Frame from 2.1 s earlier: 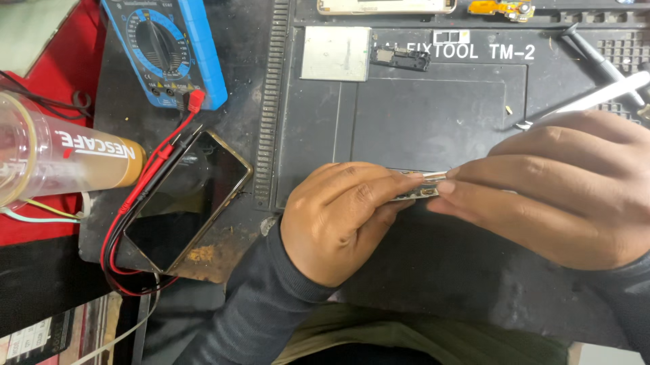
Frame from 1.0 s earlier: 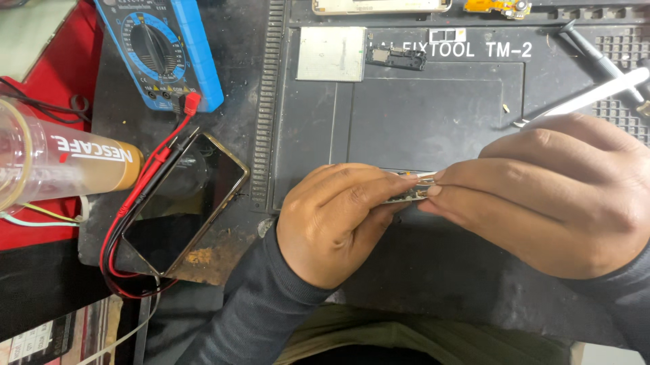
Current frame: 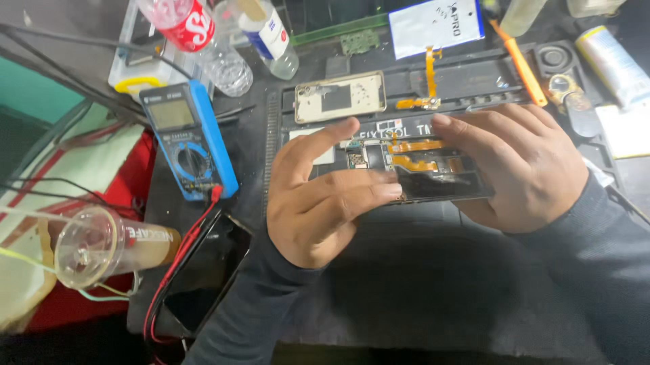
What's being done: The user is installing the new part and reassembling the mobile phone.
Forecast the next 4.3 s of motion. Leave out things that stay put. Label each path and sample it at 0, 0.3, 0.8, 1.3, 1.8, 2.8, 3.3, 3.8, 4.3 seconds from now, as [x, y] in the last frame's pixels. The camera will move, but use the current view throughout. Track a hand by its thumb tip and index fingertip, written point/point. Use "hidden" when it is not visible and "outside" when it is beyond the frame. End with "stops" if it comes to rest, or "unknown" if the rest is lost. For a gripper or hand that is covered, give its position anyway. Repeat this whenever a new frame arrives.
opened white smartphone: [416, 170] [428, 156] [397, 164] [439, 183] [444, 188] [392, 201] [383, 202] stops
left hand: [372, 187]/[393, 194] [337, 159]/[349, 126] [375, 187]/[386, 167] [392, 211]/[414, 200] [396, 207]/[415, 204] [393, 213]/[386, 196] [376, 211]/[378, 199] [368, 211]/[377, 203] [369, 211]/[374, 198]
right hand: [439, 206]/[442, 128] [455, 187]/[465, 106] [431, 207]/[449, 134] [447, 214]/[451, 219] [451, 230]/[449, 236] [426, 206]/[411, 196] [410, 207]/[394, 199] [410, 203]/[396, 201] [410, 203]/[397, 191]

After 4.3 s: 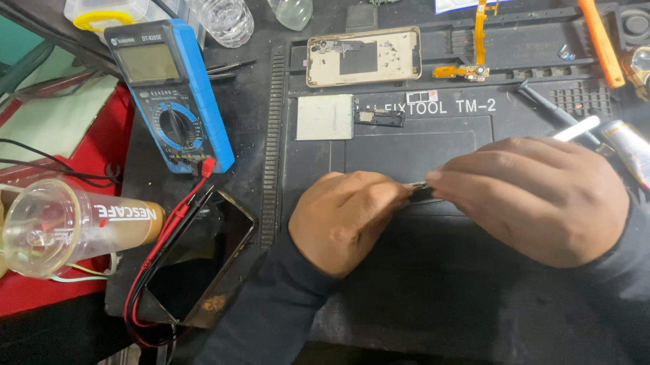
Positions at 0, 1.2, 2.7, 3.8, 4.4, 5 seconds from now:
opened white smartphone: [419, 191] [417, 190] [417, 193] [426, 171] [431, 181] [421, 179]
left hand: [396, 204]/[406, 190] [395, 207]/[405, 189] [401, 201]/[401, 202] [377, 185]/[383, 158] [380, 186]/[378, 172] unknown
right hand: [451, 200]/[437, 185] [430, 200]/[425, 185] [447, 200]/[429, 197] [445, 225]/[434, 144] [448, 227]/[439, 142] [557, 88]/[556, 86]

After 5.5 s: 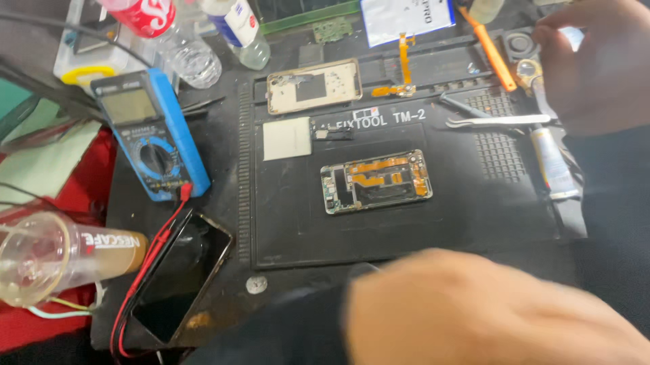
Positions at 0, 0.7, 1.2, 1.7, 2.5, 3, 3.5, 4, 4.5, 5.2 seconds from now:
flat silver phone battery: [287, 138] [292, 140] [289, 159] [288, 149] [321, 127] [373, 152] [367, 161] [357, 146] [266, 129] [277, 129]
yellow T-7000 glue tube: [571, 36] [571, 36] [571, 36] [571, 36] [571, 36] [571, 36] [571, 36] [587, 37] [382, 117] [384, 140]
small white glue tube: [554, 162] [554, 162] [554, 175] [540, 107] [480, 131] [515, 142] stops
small black glue cap: hidden hidden hidden hidden hidden hidden hidden hidden [308, 106] [322, 103]
left hand: [462, 255]/[463, 216] [291, 169]/[279, 149] [291, 186]/[274, 147] [287, 157]/[271, 153] [317, 142]/[304, 130] [344, 156]/[354, 174] [352, 167]/[350, 164] [348, 151]/[348, 92] [306, 123]/[285, 109] [318, 128]/[294, 106]
right hand: [549, 33]/[548, 43] [542, 113]/[585, 123] [526, 168]/[570, 181] [546, 114]/[554, 144] [483, 133]/[507, 124] outside [649, 65]/outside [590, 62]/[604, 35] [412, 90]/[396, 117] [388, 171]/[389, 136]

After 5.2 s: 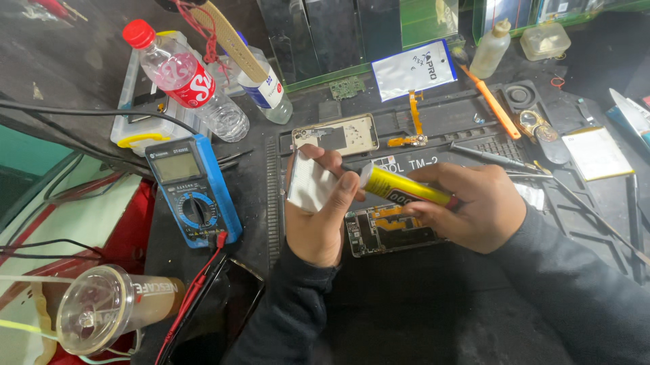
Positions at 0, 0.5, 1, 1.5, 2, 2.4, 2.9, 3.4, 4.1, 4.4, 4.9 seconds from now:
flat silver phone battery: [312, 184] [317, 185] [323, 185] [305, 189] [322, 190] [326, 194] [300, 174] [281, 173] stops
yellow T-7000 glue tube: [406, 190] [418, 169] [416, 166] [430, 143] [447, 134] [449, 134] [455, 176] [426, 196] [421, 200] [430, 196] [437, 192]
left hand: [349, 183]/[326, 164] [361, 186]/[338, 168] [335, 178]/[340, 171] [296, 207]/[301, 187] [269, 162]/[356, 184] [288, 169]/[337, 172] [268, 170]/[301, 147] [230, 169]/[283, 144] [226, 170]/[283, 144] stops
right hand: [411, 216]/[409, 184] [428, 189]/[420, 159] [425, 179]/[426, 147] [438, 165]/[440, 131] [471, 155]/[457, 138] [473, 161]/[466, 134] [482, 151]/[458, 165] [431, 172]/[420, 195] [426, 175]/[416, 193] [437, 169]/[424, 189] [443, 166]/[430, 186]

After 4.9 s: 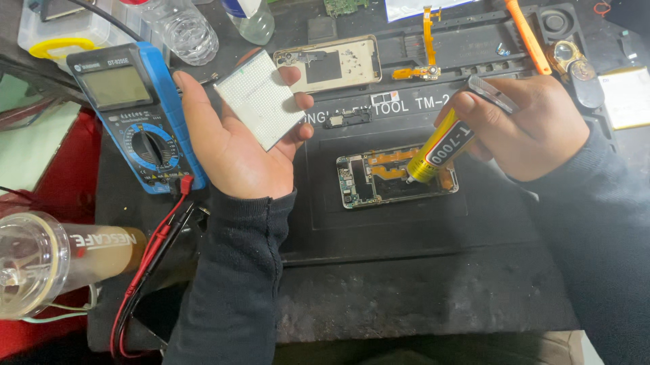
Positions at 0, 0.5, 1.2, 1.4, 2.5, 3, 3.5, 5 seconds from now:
flat silver phone battery: [260, 99] [260, 98] [260, 97] [258, 98] [263, 100] [265, 101] [303, 111] [305, 105]
yellow T-7000 glue tube: [449, 136] [463, 136] [464, 121] [447, 126] [460, 123] [470, 133] [451, 44] [386, 149]
left hand: [179, 89]/[259, 60] [177, 88]/[260, 58] [174, 89]/[260, 54] [172, 88]/[261, 57] [180, 93]/[263, 57] [184, 89]/[266, 58] [209, 91]/[328, 55] [240, 115]/[313, 58]
right hand: [464, 101]/[440, 128] [480, 99]/[485, 135] [484, 80]/[464, 96] [461, 96]/[445, 110] [479, 85]/[488, 121] [489, 101]/[486, 113] [481, 114]/[479, 67] [416, 174]/[408, 142]

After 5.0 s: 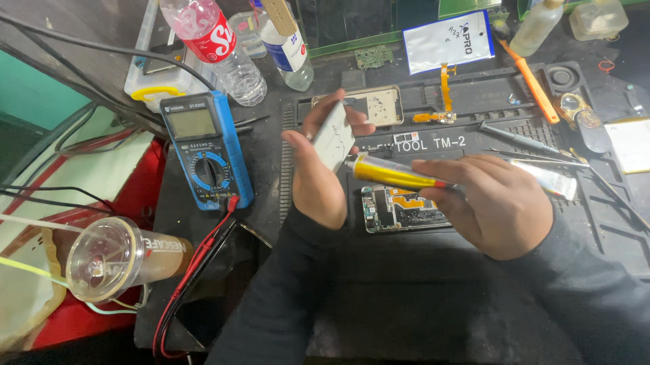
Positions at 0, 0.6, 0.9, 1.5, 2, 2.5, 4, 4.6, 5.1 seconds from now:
flat silver phone battery: [334, 137] [331, 142] [327, 142] [235, 120] [148, 139] [186, 117] [380, 172] [379, 172] [389, 174]
yellow T-7000 glue tube: [401, 175] [437, 91] [386, 132] [285, 102] [193, 104] [238, 101] [434, 189] [430, 191] [431, 185]
small black glue cap: hidden hidden hidden [313, 139] [313, 139] hidden [471, 137] [467, 140] hidden
left hand: [283, 143]/[343, 101] [333, 132]/[330, 103] [371, 150]/[327, 111] [290, 120]/[230, 80] [205, 123]/[125, 90] [244, 118]/[187, 71] [439, 212]/[418, 154] [438, 210]/[419, 153] [438, 208]/[427, 158]
right hand: [427, 197]/[420, 170] [478, 137]/[463, 108] [415, 186]/[408, 140] [512, 90]/[512, 83] [483, 119]/[485, 114] [274, 143]/[304, 145] [498, 135]/[483, 124] [488, 138]/[477, 123] [463, 162]/[460, 167]

